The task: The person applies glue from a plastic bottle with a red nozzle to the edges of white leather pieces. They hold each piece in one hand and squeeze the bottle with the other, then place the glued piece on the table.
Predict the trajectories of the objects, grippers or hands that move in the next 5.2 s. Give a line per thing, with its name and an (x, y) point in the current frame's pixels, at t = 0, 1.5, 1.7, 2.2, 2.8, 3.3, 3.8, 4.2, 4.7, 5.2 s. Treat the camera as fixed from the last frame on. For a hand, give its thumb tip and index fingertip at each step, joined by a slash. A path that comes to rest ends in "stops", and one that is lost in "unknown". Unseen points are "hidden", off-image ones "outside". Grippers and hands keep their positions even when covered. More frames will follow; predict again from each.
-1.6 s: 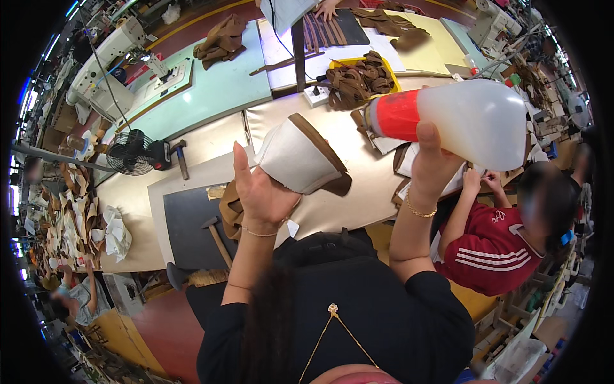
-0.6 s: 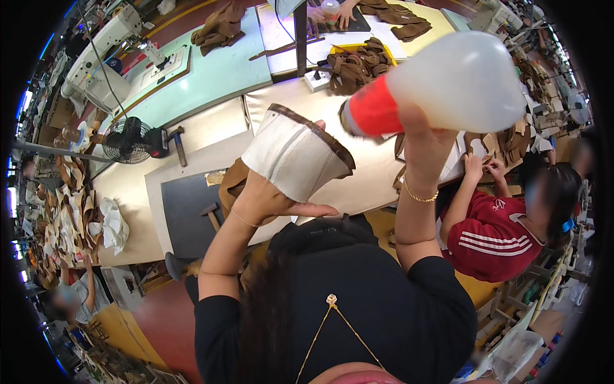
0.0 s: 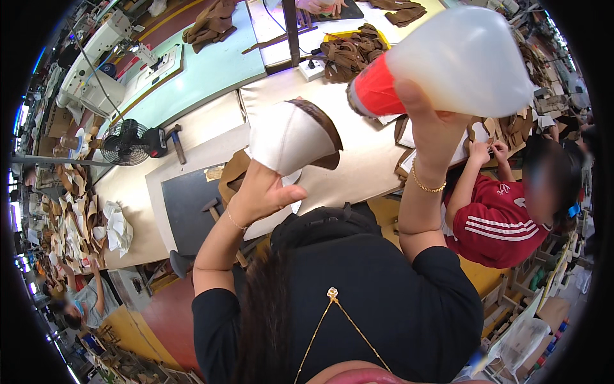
plastic glue bottle with red nozzle: (443, 69) (418, 66) (377, 104) (389, 107) (385, 140) (425, 91) (398, 80) (431, 100) (412, 105) (403, 97)
white leather strip with brown edge: (295, 136) (310, 129) (281, 131) (289, 122) (292, 123) (309, 136) (309, 141) (301, 145) (308, 148) (303, 147)
left hand: (313, 198)/(305, 126) (219, 123)/(307, 104) (224, 119)/(319, 104) (216, 126)/(319, 98) (216, 136)/(314, 103) (223, 144)/(305, 118) (218, 144)/(298, 117) (216, 147)/(293, 118) (223, 143)/(300, 120) (229, 142)/(302, 123)
right hand: (385, 91)/(402, 67) (381, 86)/(386, 61) (312, 133)/(320, 98) (326, 149)/(338, 98) (346, 122)/(345, 100) (378, 96)/(391, 71) (354, 106)/(369, 76) (372, 116)/(394, 85) (368, 127)/(386, 95) (348, 125)/(365, 89)

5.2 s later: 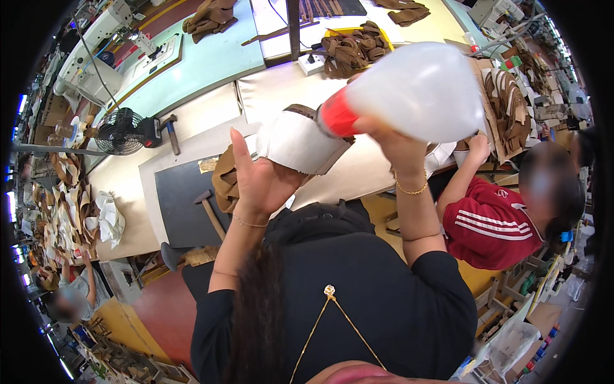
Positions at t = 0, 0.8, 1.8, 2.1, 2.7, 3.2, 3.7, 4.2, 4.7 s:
plastic glue bottle with red nozzle: (405, 94) (387, 139) (377, 144) (386, 120) (385, 122) (451, 94) (407, 84) (380, 122) (402, 154)
white leather strip with brown edge: (299, 141) (295, 125) (298, 130) (298, 120) (306, 129) (295, 138) (300, 120) (301, 122) (305, 126)
left hand: (224, 133)/(300, 116) (219, 126)/(317, 108) (216, 141)/(326, 120) (212, 137)/(317, 110) (224, 151)/(316, 121) (225, 137)/(297, 120) (222, 121)/(294, 96) (220, 121)/(301, 93) (228, 129)/(311, 103)
right hand: (347, 120)/(366, 85) (333, 155)/(343, 119) (354, 158)/(351, 111) (352, 147)/(360, 96) (352, 113)/(358, 84) (415, 95)/(441, 76) (362, 103)/(373, 82) (351, 146)/(359, 108) (347, 146)/(355, 116)

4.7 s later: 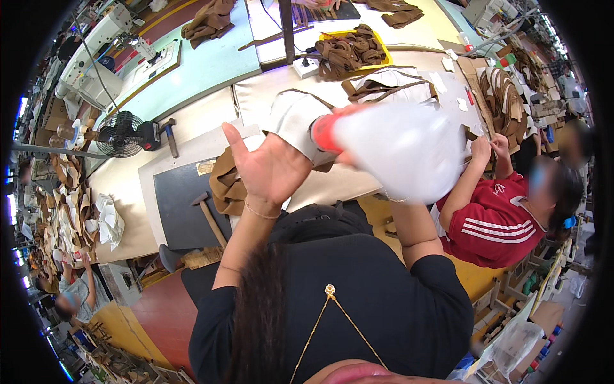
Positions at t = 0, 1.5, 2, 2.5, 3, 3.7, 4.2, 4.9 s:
plastic glue bottle with red nozzle: (391, 146) (378, 152) (442, 143) (451, 80) (423, 63) (372, 121) (381, 133) (379, 119)
white leather strip with brown edge: (296, 122) (303, 118) (359, 128) (400, 92) (402, 98) stops
white leather strip with brown edge: (226, 180) (226, 180) (226, 180) (226, 180) (226, 180) (268, 130) (294, 145) (331, 123)
left hand: (221, 126)/(301, 100) (211, 98)/(275, 80) (234, 109)/(272, 103) (325, 97)/(346, 94) (352, 109)/(371, 113) (288, 150)/(278, 151) (249, 152)/(247, 154) (211, 124)/(248, 102)
right hand: (337, 140)/(343, 110) (390, 156)/(354, 161) (456, 153)/(423, 142) (456, 82)/(445, 82) (422, 63)/(421, 70) (375, 127)/(360, 121) (381, 140)/(372, 136) (379, 129)/(368, 123)

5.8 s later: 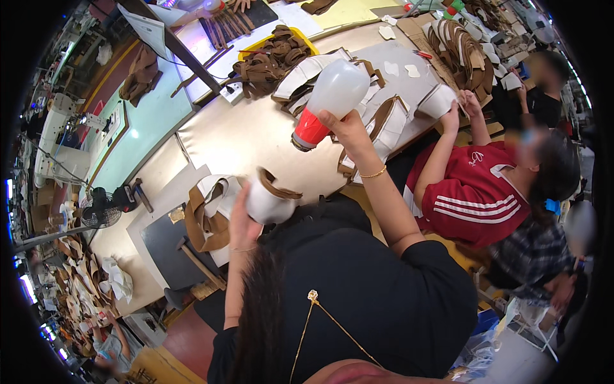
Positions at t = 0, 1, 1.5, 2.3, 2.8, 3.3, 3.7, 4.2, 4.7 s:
plastic glue bottle with red nozzle: (331, 101) (319, 117) (304, 124) (316, 182) (324, 62) (353, 86) (319, 93) (315, 130) (330, 141)
white leather strip with brown edge: (271, 199) (264, 180) (240, 166) (234, 157) (257, 162) (247, 152) (242, 159) (221, 144) (218, 141)
left hand: (245, 185)/(258, 177) (249, 178)/(248, 159) (188, 184)/(253, 141) (174, 189)/(247, 143) (177, 182)/(241, 141) (180, 160)/(225, 129) (171, 176)/(228, 136) (164, 177)/(240, 125) (151, 188)/(213, 123)
right hand: (322, 112)/(316, 107) (268, 140)/(280, 105) (255, 169)/(256, 126) (272, 176)/(255, 140) (269, 110)/(274, 75) (293, 114)/(311, 79) (269, 120)/(271, 89) (256, 164)/(252, 128) (270, 167)/(271, 114)

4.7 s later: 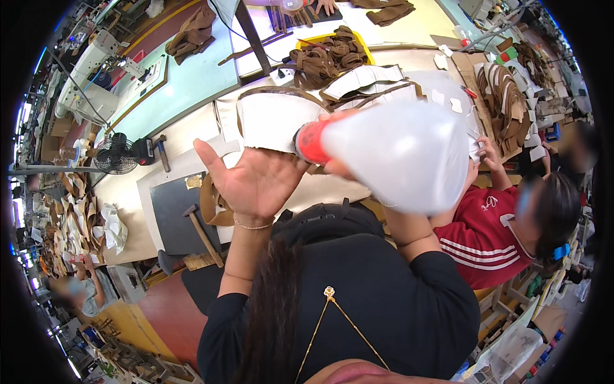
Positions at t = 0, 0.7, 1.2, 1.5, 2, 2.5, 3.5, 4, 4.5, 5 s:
plastic glue bottle with red nozzle: (389, 154) (394, 144) (435, 109) (407, 113) (398, 86) (374, 106) (369, 145) (392, 173) (403, 79) (402, 111)
white leather strip with brown edge: (275, 120) (287, 130) (273, 156) (281, 157) (291, 171) (290, 147) (279, 134) (273, 134) (290, 145) (287, 144)
left hand: (193, 146)/(278, 102) (195, 158)/(288, 113) (202, 143)/(271, 122) (207, 160)/(267, 130) (250, 198)/(286, 145) (212, 149)/(307, 129) (210, 150)/(305, 113) (199, 169)/(290, 114) (195, 166)/(279, 115) (195, 151)/(274, 115)
right hand: (325, 161)/(340, 111) (334, 132)/(346, 98) (395, 115)/(407, 88) (348, 144)/(350, 97) (344, 111)/(364, 83) (312, 145)/(321, 106) (346, 157)/(355, 116) (334, 155)/(337, 126) (346, 105)/(356, 85) (343, 139)/(358, 94)

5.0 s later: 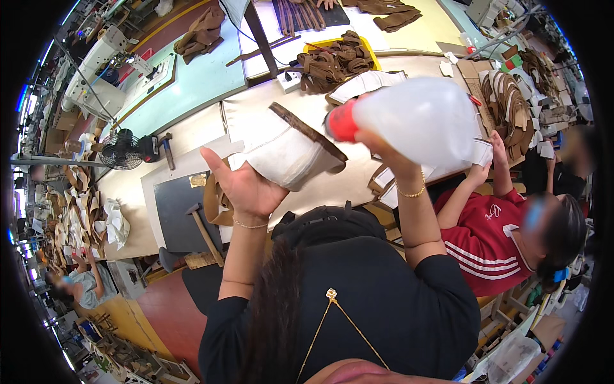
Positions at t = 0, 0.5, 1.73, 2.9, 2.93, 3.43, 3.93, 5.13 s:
plastic glue bottle with red nozzle: (408, 120) (436, 89) (375, 137) (419, 133) (414, 145) (379, 167) (408, 120) (394, 76)
white leather strip with brown edge: (293, 149) (286, 132) (283, 123) (299, 143) (295, 141) (288, 142) (265, 168) (279, 162)
left hand: (202, 151)/(281, 119) (205, 110)/(273, 96) (212, 140)/(304, 108) (201, 157)/(283, 112) (201, 159)/(285, 115) (205, 161)/(289, 123) (192, 171)/(256, 137) (297, 228)/(289, 157)
right hand: (349, 145)/(365, 102) (388, 97)/(404, 78) (319, 141)/(326, 118) (334, 149)/(326, 108) (329, 159)/(322, 120) (342, 122)/(347, 107) (359, 129)/(374, 103) (325, 115)/(338, 82)

